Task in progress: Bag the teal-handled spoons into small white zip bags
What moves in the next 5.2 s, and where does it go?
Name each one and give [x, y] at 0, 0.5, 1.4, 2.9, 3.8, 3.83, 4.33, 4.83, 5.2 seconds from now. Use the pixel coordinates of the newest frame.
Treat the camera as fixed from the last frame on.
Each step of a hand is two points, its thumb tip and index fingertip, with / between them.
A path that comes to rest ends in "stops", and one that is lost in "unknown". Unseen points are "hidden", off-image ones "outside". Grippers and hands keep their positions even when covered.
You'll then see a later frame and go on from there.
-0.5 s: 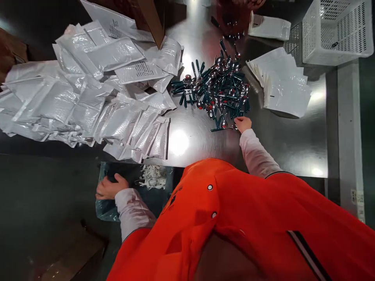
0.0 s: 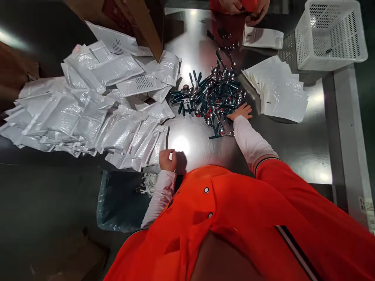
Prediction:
bunch of teal-handled spoons: hidden hidden [209, 151] [188, 139] [182, 134] [183, 134] [192, 139] [196, 148] [193, 146]
left hand: [173, 152]/[174, 152] [177, 154]/[178, 155] [212, 153]/[219, 145] [204, 138]/[200, 138] [198, 137]/[193, 133] [199, 138]/[194, 134] [209, 149]/[205, 148] [205, 157]/[205, 145] [198, 147]/[202, 143]

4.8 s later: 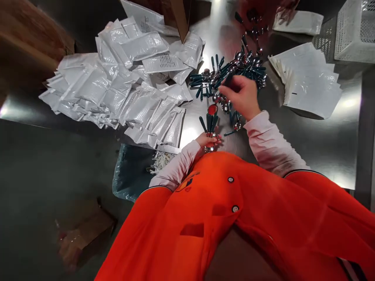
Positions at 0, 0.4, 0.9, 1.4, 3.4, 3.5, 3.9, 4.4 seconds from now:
bunch of teal-handled spoons: [210, 131] [209, 127] [209, 126] [209, 131] hidden hidden hidden [221, 128]
left hand: [219, 140]/[219, 130] [214, 129]/[217, 126] [218, 133]/[220, 129] [215, 137]/[217, 135] unknown
right hand: [215, 93]/[218, 93] [211, 121]/[217, 120] [215, 131]/[216, 130] [214, 139]/[216, 136] unknown

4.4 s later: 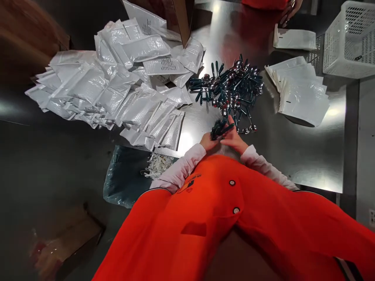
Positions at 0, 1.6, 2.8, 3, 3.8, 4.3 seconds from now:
bunch of teal-handled spoons: [220, 131] [219, 131] [204, 137] [199, 133] [205, 137] hidden
small white bag: [302, 106] [290, 126] [229, 136] [226, 143] [210, 145] [211, 145]
left hand: [222, 139]/[219, 137] [222, 137]/[216, 133] [211, 140]/[210, 132] [211, 140]/[211, 129] [203, 143]/[204, 137] [199, 131]/[200, 132]
right hand: [219, 136]/[220, 120] [274, 131]/[274, 126] [214, 138]/[211, 134] [219, 142]/[214, 131] [207, 148]/[208, 141] [216, 134]/[215, 137]

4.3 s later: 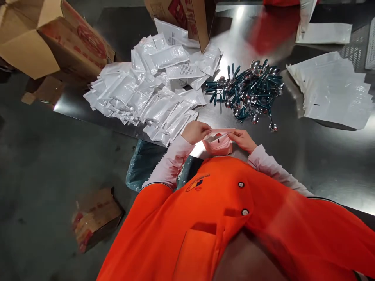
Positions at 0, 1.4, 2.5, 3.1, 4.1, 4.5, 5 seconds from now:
small white bag: [220, 143] [221, 139] [200, 131] [201, 130] [195, 123] stops
bunch of teal-handled spoons: hidden hidden hidden [220, 87] [216, 97] stops
left hand: [209, 130]/[211, 131] [208, 126]/[211, 123] [169, 122]/[163, 123] [194, 130]/[191, 129] [212, 134]/[213, 135] [217, 125]/[218, 126] [221, 129]/[220, 131]
right hand: [226, 133]/[225, 136] [231, 127]/[229, 125] [207, 137]/[209, 136] [229, 95]/[227, 94] [216, 93]/[215, 95] [219, 97]/[217, 95] [218, 94]/[217, 97]

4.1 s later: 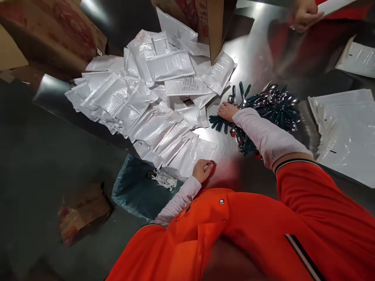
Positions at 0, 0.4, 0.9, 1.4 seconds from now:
bunch of teal-handled spoons: [221, 119] [222, 120] [222, 124] [208, 128]
left hand: [211, 165]/[213, 165] [219, 158]/[219, 158] [223, 163]/[221, 164] unknown
right hand: [222, 115]/[221, 115] [225, 120]/[223, 116] [225, 118]/[223, 120] [217, 136]/[216, 126]

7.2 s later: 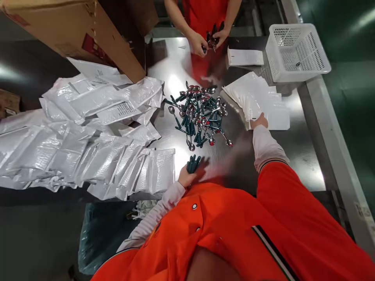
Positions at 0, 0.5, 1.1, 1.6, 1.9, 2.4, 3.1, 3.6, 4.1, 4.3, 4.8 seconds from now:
bunch of teal-handled spoons: [193, 165] [203, 165] [190, 170] [187, 171] [175, 164] [152, 169] [185, 162] [187, 162] [187, 167] [190, 169] [183, 186]
small white bag: [271, 118] [247, 157] [218, 166] [209, 176] [204, 191] [173, 222] [177, 216] [177, 213] [176, 215] [176, 215] [174, 218]
teal-handled spoon: hidden hidden hidden hidden hidden hidden [150, 189] [150, 175] [148, 196] [167, 194] hidden
left hand: [198, 172]/[199, 160] [210, 173]/[203, 168] [194, 168]/[193, 162] [195, 173]/[193, 164] [189, 164]/[189, 160] [179, 177]/[189, 161] [159, 159]/[157, 148] [156, 187]/[158, 186] [134, 170]/[134, 168] [157, 168]/[154, 167] [179, 180]/[183, 179]
right hand: [254, 117]/[263, 112] [232, 157]/[232, 154] [206, 166]/[205, 164] [196, 173]/[194, 169] [198, 178]/[196, 167] [175, 181]/[174, 172] [182, 179]/[183, 169] [186, 183]/[186, 169] [189, 188]/[187, 172] [190, 189]/[188, 174] [196, 177]/[190, 173]

